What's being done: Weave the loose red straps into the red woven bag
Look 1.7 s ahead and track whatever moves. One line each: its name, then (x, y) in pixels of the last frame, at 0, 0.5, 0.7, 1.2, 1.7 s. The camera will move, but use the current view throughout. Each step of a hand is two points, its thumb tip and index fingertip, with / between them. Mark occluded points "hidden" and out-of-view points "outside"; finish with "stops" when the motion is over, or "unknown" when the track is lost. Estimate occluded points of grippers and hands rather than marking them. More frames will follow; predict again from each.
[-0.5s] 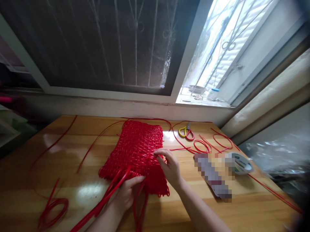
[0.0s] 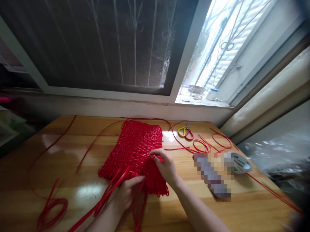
left hand: (145, 176)/(150, 174) (143, 182)/(145, 175) (141, 186)/(145, 175) (136, 195)/(147, 172) (145, 179)/(148, 165)

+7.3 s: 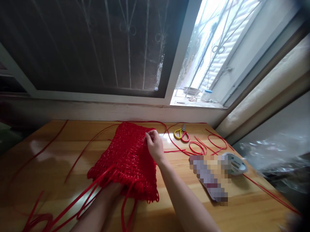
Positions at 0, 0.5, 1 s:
right hand: (147, 134)/(147, 137) (152, 132)/(151, 129) (151, 148)/(145, 142)

